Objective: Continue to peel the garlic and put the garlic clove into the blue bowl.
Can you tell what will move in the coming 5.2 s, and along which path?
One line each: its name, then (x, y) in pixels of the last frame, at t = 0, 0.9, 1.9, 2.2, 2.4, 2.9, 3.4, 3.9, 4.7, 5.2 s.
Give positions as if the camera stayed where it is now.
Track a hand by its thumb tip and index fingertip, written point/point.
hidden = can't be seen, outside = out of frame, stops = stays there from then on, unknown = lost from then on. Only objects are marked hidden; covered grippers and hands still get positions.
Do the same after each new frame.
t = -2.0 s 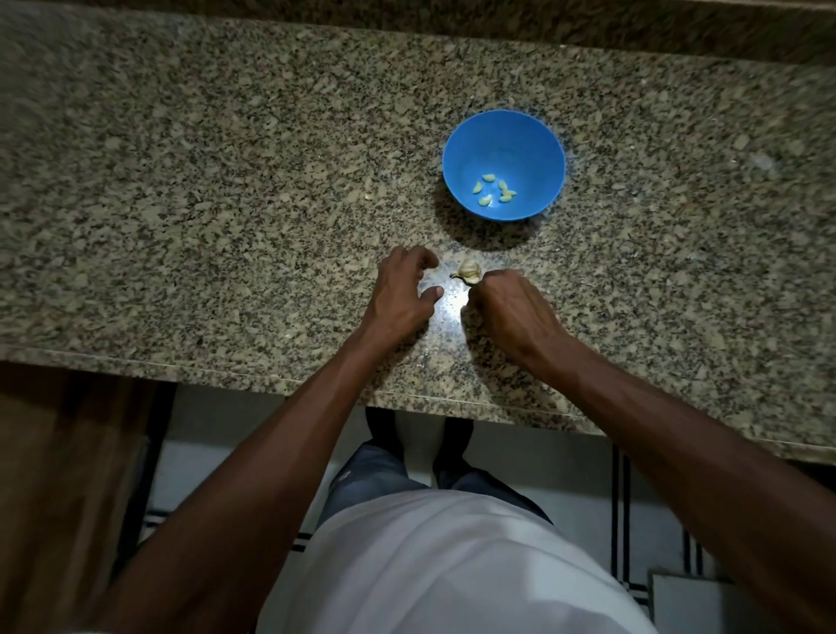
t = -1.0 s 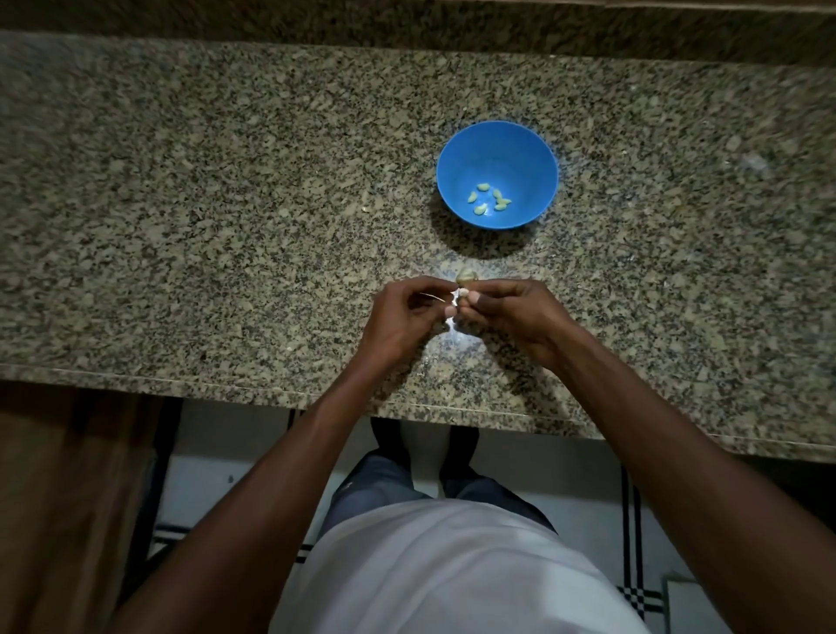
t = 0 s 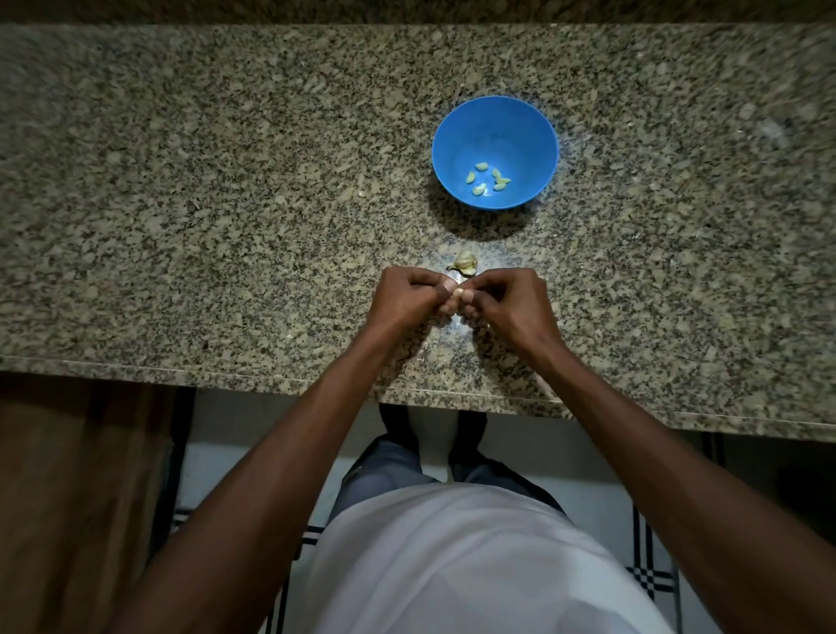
left hand: (449, 289)/(449, 289) (451, 285)/(447, 284) (456, 288)/(454, 289) (460, 282)/(458, 288) (461, 278)/(461, 292) (455, 276)/(462, 287) (453, 267)/(464, 289) (437, 309)/(442, 297) (460, 304)/(455, 299) (454, 312)/(447, 303)
right hand: (468, 292)/(465, 291) (461, 295)/(459, 286) (462, 297)/(464, 290) (469, 290)/(468, 289) (477, 285)/(469, 284) (470, 284)/(467, 280) (469, 282)/(467, 278) (474, 300)/(468, 289) (472, 302)/(469, 298) (475, 307)/(468, 301)

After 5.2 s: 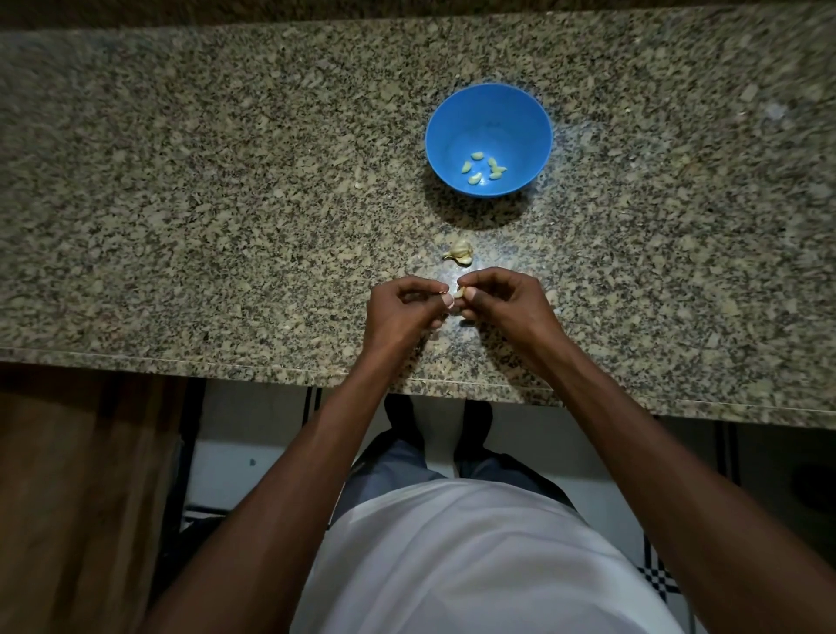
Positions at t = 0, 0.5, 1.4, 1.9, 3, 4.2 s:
small garlic clove: (460, 293) (458, 284) (462, 278) (457, 285) (460, 273) (456, 274)
left hand: (449, 300)/(442, 292) (453, 294)/(447, 285) (442, 276)/(428, 292) (450, 286)/(449, 273) (451, 267)/(450, 281) (449, 269)/(448, 281)
right hand: (470, 295)/(463, 290) (465, 289)/(466, 279) (471, 282)/(466, 281) (461, 291)/(458, 281) (464, 272)/(464, 275) (461, 273)/(459, 276)

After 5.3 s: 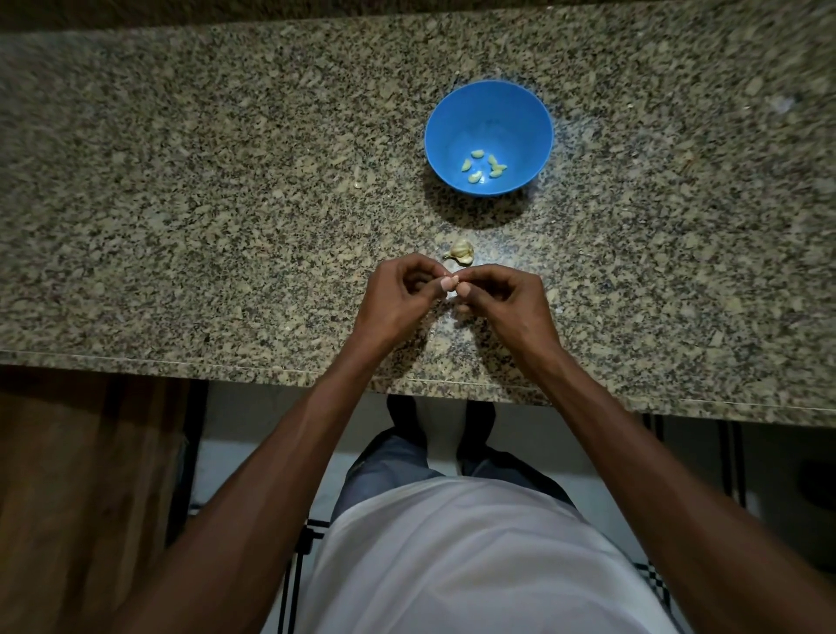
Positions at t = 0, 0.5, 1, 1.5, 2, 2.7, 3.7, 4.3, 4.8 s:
left hand: (451, 282)/(444, 280) (458, 276)/(451, 277) (464, 275)/(461, 285) (457, 270)/(450, 270) (463, 277)/(442, 256) (461, 284)/(447, 265) (459, 286)/(453, 288) (456, 280)/(460, 284) (448, 284)/(448, 284)
right hand: (458, 284)/(459, 280) (466, 279)/(467, 278) (469, 282)/(470, 275) (466, 281)/(468, 277) (464, 282)/(464, 276) (462, 288)/(462, 277) (460, 302)/(465, 285) (468, 288)/(468, 283) (463, 289)/(457, 286)

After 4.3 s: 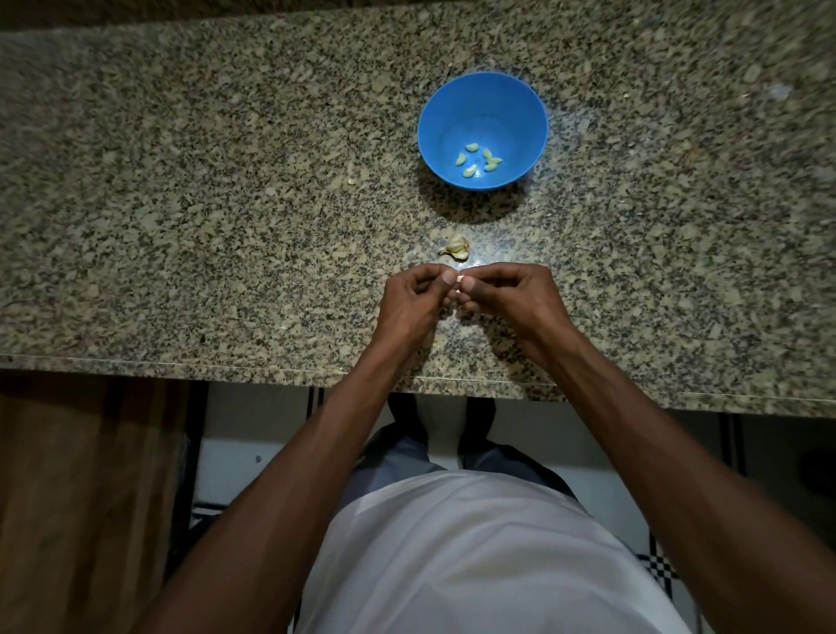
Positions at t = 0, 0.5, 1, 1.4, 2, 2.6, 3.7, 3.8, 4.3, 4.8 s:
left hand: (451, 276)/(456, 280) (444, 281)/(444, 280) (446, 280)/(449, 272) (450, 280)/(448, 272) (458, 279)/(448, 274) (446, 275)/(442, 267) (450, 291)/(449, 273) (444, 296)/(450, 277) (445, 282)/(447, 277) (450, 278)/(449, 284)

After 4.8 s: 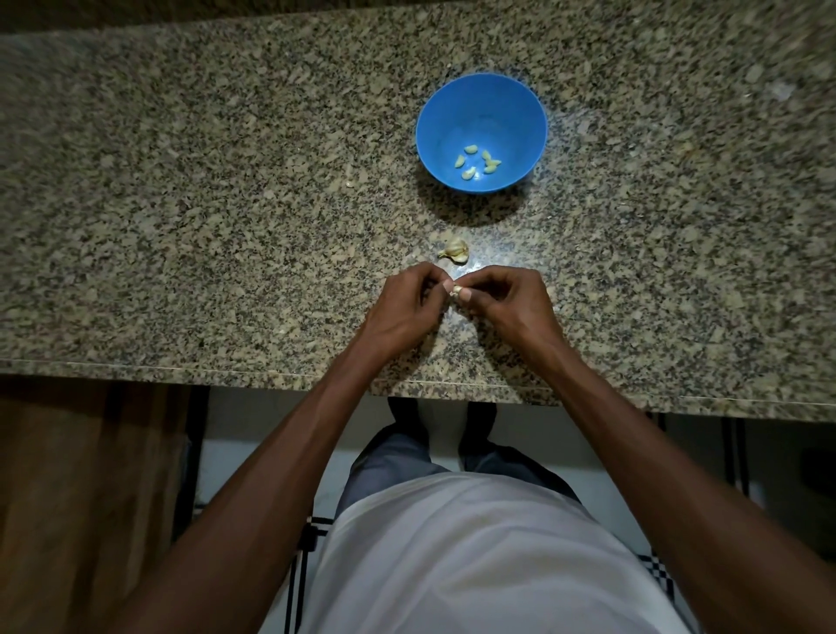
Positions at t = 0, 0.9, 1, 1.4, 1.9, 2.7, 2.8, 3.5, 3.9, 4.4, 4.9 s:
small garlic clove: (456, 290) (461, 284) (459, 287) (465, 286) (517, 234) stops
papery garlic skin scraps: hidden hidden hidden hidden (476, 285) (476, 285) (468, 297) (446, 346) (429, 342) (426, 345) (423, 351)
left hand: (448, 282)/(448, 287) (448, 296)/(444, 278) (450, 294)/(447, 277) (451, 295)/(449, 285) (427, 279)/(432, 276) (407, 262)/(425, 220) (407, 270)/(430, 231) (397, 348)/(417, 322) (424, 349)/(424, 315) (429, 345)/(438, 333) (418, 348)/(421, 361)
right hand: (458, 292)/(458, 288) (463, 294)/(467, 286) (463, 295)/(466, 287) (471, 292)/(471, 284) (535, 232)/(523, 225) (481, 289)/(473, 296) (480, 304)/(468, 304) (464, 345)/(444, 322) (459, 348)/(449, 350) (454, 350)/(444, 340) (447, 359)/(442, 365)

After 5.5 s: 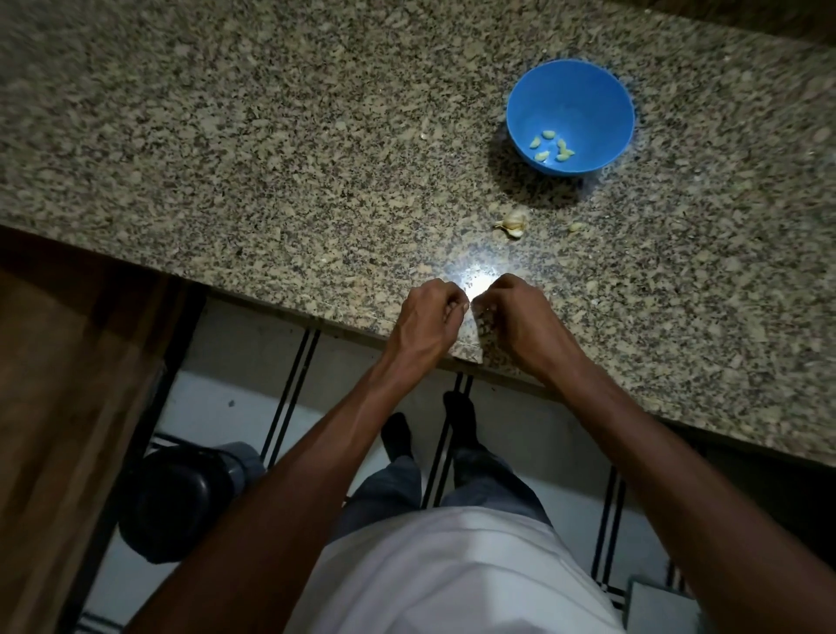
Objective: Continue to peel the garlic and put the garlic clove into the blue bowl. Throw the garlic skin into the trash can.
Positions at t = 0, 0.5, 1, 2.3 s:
papery garlic skin scraps: (470, 307) (468, 310) (464, 318) (52, 481)
left hand: (460, 303)/(462, 308) (456, 301)/(457, 305) (435, 293)/(434, 296) (89, 491)/(89, 492)
right hand: (496, 320)/(479, 310) (479, 332)/(480, 327) (476, 317)/(463, 309) (103, 449)/(104, 452)

